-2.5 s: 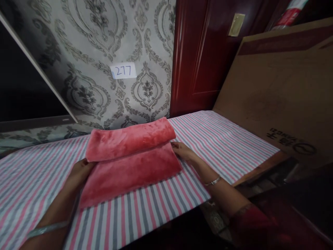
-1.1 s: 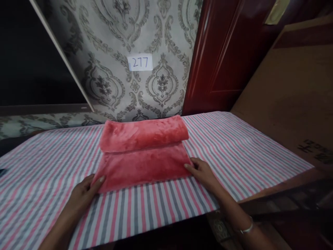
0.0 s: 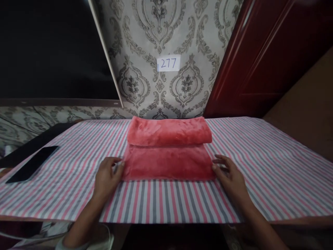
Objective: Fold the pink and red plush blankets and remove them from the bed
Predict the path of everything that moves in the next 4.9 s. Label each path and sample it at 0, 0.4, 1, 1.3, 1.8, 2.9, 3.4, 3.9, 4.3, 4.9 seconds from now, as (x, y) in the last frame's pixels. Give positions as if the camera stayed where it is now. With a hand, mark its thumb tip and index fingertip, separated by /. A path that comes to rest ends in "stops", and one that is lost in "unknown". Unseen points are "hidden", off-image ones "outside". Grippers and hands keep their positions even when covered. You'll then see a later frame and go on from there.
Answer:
pink-red plush blanket: (169, 148) (169, 147) (165, 147) (162, 148) (166, 148) stops
left hand: (126, 162)/(124, 163) (157, 165)/(159, 151) (158, 138)/(159, 131) (164, 125)/(161, 123) (155, 150)/(156, 147) (129, 152)/(125, 139) (133, 135)/(135, 132) (139, 123)/(138, 115) (139, 123)/(138, 120) (135, 143)/(131, 131)
right hand: (213, 164)/(213, 157) (180, 165)/(177, 152) (180, 168)/(178, 152) (180, 168)/(177, 151) (196, 161)/(191, 159) (207, 152)/(207, 139) (197, 134)/(194, 131) (190, 123)/(192, 117) (191, 124)/(196, 119) (199, 146)/(202, 133)

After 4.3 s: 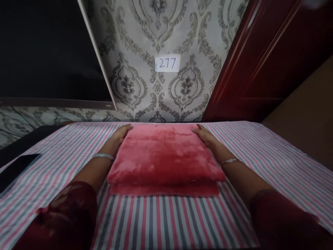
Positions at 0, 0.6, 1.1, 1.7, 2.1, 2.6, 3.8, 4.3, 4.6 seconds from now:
left hand: (135, 128)/(133, 124) (130, 152)/(126, 138) (122, 173)/(119, 172) (124, 175)/(121, 170) (130, 150)/(126, 139) (163, 145)/(162, 134) (162, 145)/(161, 135) (153, 173)/(154, 155) (153, 173)/(154, 156)
right hand: (191, 130)/(195, 124) (201, 157)/(203, 141) (213, 174)/(212, 164) (210, 177)/(213, 175) (199, 156)/(200, 141) (167, 144)/(170, 133) (167, 145)/(169, 134) (170, 181)/(164, 162) (171, 181)/(164, 163)

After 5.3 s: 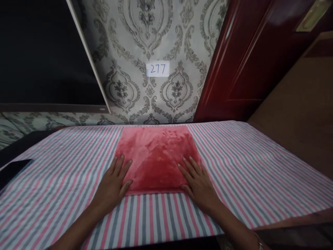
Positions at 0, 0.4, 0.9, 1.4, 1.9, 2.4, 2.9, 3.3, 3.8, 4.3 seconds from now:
left hand: (130, 179)/(131, 162) (134, 146)/(134, 134) (142, 136)/(137, 130) (142, 137)/(138, 132) (147, 135)/(142, 126) (158, 140)/(156, 133) (158, 140)/(156, 131) (158, 166)/(159, 151) (158, 167)/(158, 152) (117, 184)/(129, 173)
right hand: (182, 182)/(177, 165) (180, 145)/(176, 137) (172, 136)/(173, 131) (172, 136)/(173, 131) (167, 132)/(169, 126) (162, 138)/(161, 133) (163, 139)/(162, 132) (167, 166)/(165, 151) (170, 166)/(167, 153) (201, 185)/(190, 174)

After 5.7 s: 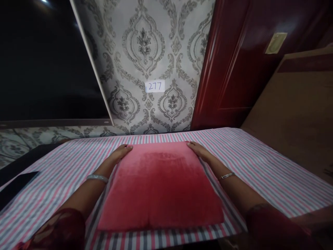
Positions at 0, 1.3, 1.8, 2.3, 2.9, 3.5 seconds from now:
left hand: (137, 143)/(131, 141) (139, 145)/(142, 142) (137, 157)/(138, 150) (142, 167)/(143, 154) (157, 204)/(158, 182) (122, 173)/(117, 166)
right hand: (187, 141)/(186, 140) (166, 157)/(165, 148) (175, 157)/(176, 149) (170, 172)/(168, 156) (163, 206)/(161, 182) (203, 171)/(201, 161)

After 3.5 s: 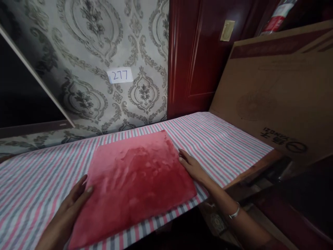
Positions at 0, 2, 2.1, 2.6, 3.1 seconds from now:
left hand: (93, 181)/(87, 175) (95, 181)/(88, 174) (95, 182)/(89, 174) (93, 181)/(90, 174) (94, 178)/(79, 166)

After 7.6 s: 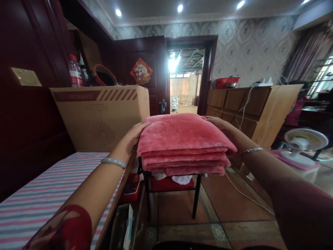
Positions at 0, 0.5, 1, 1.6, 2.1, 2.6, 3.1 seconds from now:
left hand: (152, 124)/(151, 124) (145, 127)/(142, 126) (114, 158)/(112, 155) outside unknown
right hand: (201, 121)/(196, 119) (201, 118)/(198, 119) (211, 113)/(207, 109) outside unknown

